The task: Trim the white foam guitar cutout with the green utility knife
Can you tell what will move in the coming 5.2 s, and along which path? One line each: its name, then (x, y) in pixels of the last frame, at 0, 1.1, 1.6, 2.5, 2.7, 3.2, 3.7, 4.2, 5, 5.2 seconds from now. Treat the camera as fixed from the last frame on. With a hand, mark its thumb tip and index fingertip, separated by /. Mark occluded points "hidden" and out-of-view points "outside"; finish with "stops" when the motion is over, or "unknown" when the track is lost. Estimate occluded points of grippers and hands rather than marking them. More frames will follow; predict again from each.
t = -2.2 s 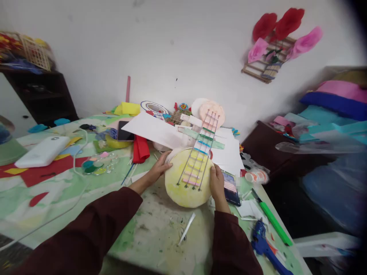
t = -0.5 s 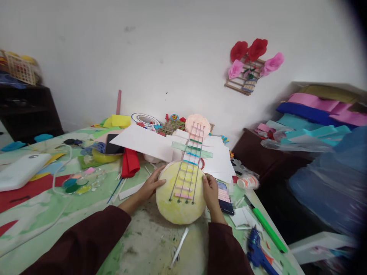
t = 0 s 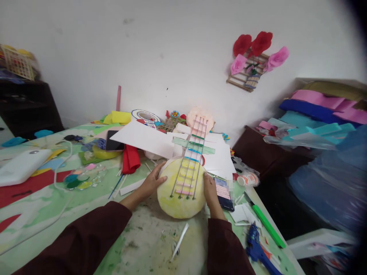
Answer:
colored guitar cutout with strings: (189, 163) (198, 164) (192, 166) (176, 159) (175, 159) (178, 163) (180, 165) (181, 166) (173, 153) (160, 161)
white foam guitar cutout: hidden (177, 168) (169, 168) hidden hidden hidden hidden hidden (188, 154) (175, 146)
black smartphone: (224, 193) (224, 193) (224, 193) (220, 185) (220, 185) (228, 188) (235, 199) stops
left hand: (167, 176)/(166, 162) (172, 187)/(170, 166) (173, 183)/(170, 170) (163, 170)/(161, 166) (163, 171)/(162, 166) (165, 171)/(163, 167) (168, 173)/(164, 168) (167, 173)/(163, 167) (157, 176)/(160, 160) (157, 182)/(160, 167)
right hand: (206, 172)/(199, 176) (210, 176)/(203, 175) (206, 173)/(201, 175) (215, 188)/(230, 187) (216, 189)/(230, 187) (221, 182)/(232, 184) (199, 174)/(194, 175) (199, 175)/(194, 174) (199, 179)/(203, 169) (197, 187)/(202, 174)

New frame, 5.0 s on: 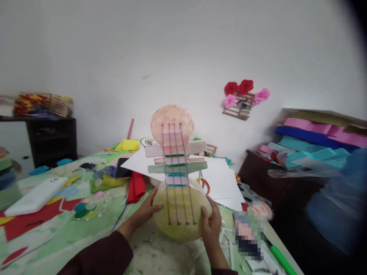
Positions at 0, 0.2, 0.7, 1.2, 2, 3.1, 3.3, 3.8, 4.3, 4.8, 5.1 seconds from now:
colored guitar cutout with strings: (178, 180) (166, 188) (162, 195) (174, 185) (181, 181) (164, 187) (164, 194) (165, 212) (166, 208) (172, 222) (195, 184)
white foam guitar cutout: (192, 181) (179, 174) (173, 181) (187, 178) hidden hidden hidden (152, 228) (147, 233) (141, 243) (141, 243)
green utility knife: (281, 258) (281, 258) (281, 258) (281, 258) (281, 258) (277, 250) (281, 256) (217, 245) (185, 253) (209, 240) (220, 195)
left hand: (162, 205)/(165, 187) (162, 211)/(165, 194) (161, 213)/(164, 197) (163, 211)/(168, 191) (170, 213)/(172, 194) (162, 203)/(167, 199) unknown
right hand: (204, 208)/(207, 197) (201, 217)/(206, 202) (201, 219)/(206, 205) (203, 210)/(207, 197) (210, 202)/(210, 192) (277, 248)/(278, 254) (280, 252)/(282, 260) (208, 244)/(215, 254) (188, 257)/(187, 236) (218, 242)/(208, 230) (225, 199)/(223, 193)

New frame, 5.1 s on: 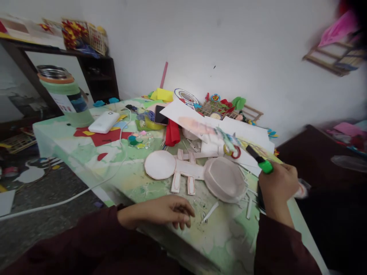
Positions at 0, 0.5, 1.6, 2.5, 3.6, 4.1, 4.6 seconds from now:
colored guitar cutout with strings: (235, 145) (225, 142) stops
white foam guitar cutout: (198, 173) (196, 171) (208, 141) (215, 149) (188, 153) (172, 157) (159, 171)
green utility knife: (263, 163) (240, 163) (257, 188) (269, 202) (237, 213) (227, 211) (211, 213)
left hand: (191, 217)/(197, 217) (162, 152)/(161, 147) (174, 149)/(171, 148) (219, 178)/(233, 177) (196, 176)/(196, 177) (209, 179)/(207, 169) (195, 185)/(200, 175)
right hand: (267, 168)/(266, 162) (235, 167)/(239, 170) (249, 184)/(251, 184) (259, 198)/(261, 193) (238, 219)/(234, 206) (220, 212)/(220, 207) (210, 219)/(208, 212)

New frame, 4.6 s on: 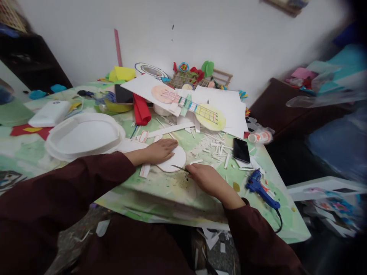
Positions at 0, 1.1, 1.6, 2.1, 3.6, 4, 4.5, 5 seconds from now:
white foam guitar cutout: (123, 144) (118, 146) (120, 145) (122, 145) (123, 144) (123, 138) (114, 124) (124, 124)
green utility knife: (189, 171) (212, 174) (218, 173) (234, 173) (197, 160) (198, 159) (194, 157) (192, 159)
right hand: (189, 176)/(188, 172) (184, 173)/(183, 173) (189, 172)/(190, 173) (203, 173)/(204, 174) (198, 162)/(199, 165) (193, 137)/(193, 144) (192, 136)/(194, 138) (186, 142)/(192, 142)

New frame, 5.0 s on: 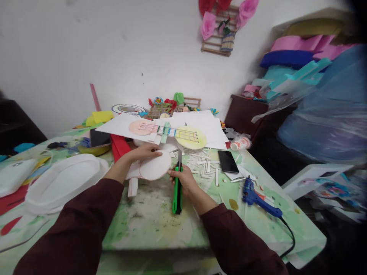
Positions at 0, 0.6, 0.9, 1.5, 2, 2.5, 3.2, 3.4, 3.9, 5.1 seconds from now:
white foam guitar cutout: (90, 173) (103, 169) (102, 168) (105, 170) (107, 168) (112, 167) stops
green utility knife: (178, 187) (178, 188) (178, 189) (178, 190) (181, 185) (188, 181) (193, 175) (191, 176) (187, 177) (185, 178)
right hand: (168, 170)/(175, 168) (168, 174)/(175, 169) (167, 174)/(175, 169) (170, 176)/(174, 171) (178, 169)/(181, 165) (186, 164)/(191, 162) (189, 161)/(196, 159) (188, 163)/(193, 159) (182, 165)/(187, 161) (181, 164)/(184, 161)

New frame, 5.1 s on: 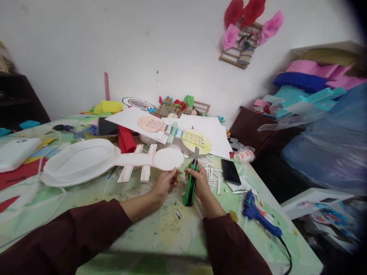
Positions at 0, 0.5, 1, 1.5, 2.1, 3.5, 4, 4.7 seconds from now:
white foam guitar cutout: (122, 160) (120, 170) (118, 171) (117, 171) (117, 170) (110, 151) (115, 153) (115, 154)
green utility knife: (191, 182) (198, 173) (211, 189) (209, 189) (209, 186) (187, 187) stops
left hand: (179, 168)/(181, 174) (177, 192)/(178, 191) (170, 182)/(175, 171) (174, 181)/(177, 172) (174, 181)/(177, 172) (177, 159)/(179, 152) stops
right hand: (189, 168)/(192, 165) (194, 160)/(192, 166) (185, 195)/(184, 196) (182, 194)/(181, 193) (184, 194)/(183, 194) (181, 171)/(184, 166) stops

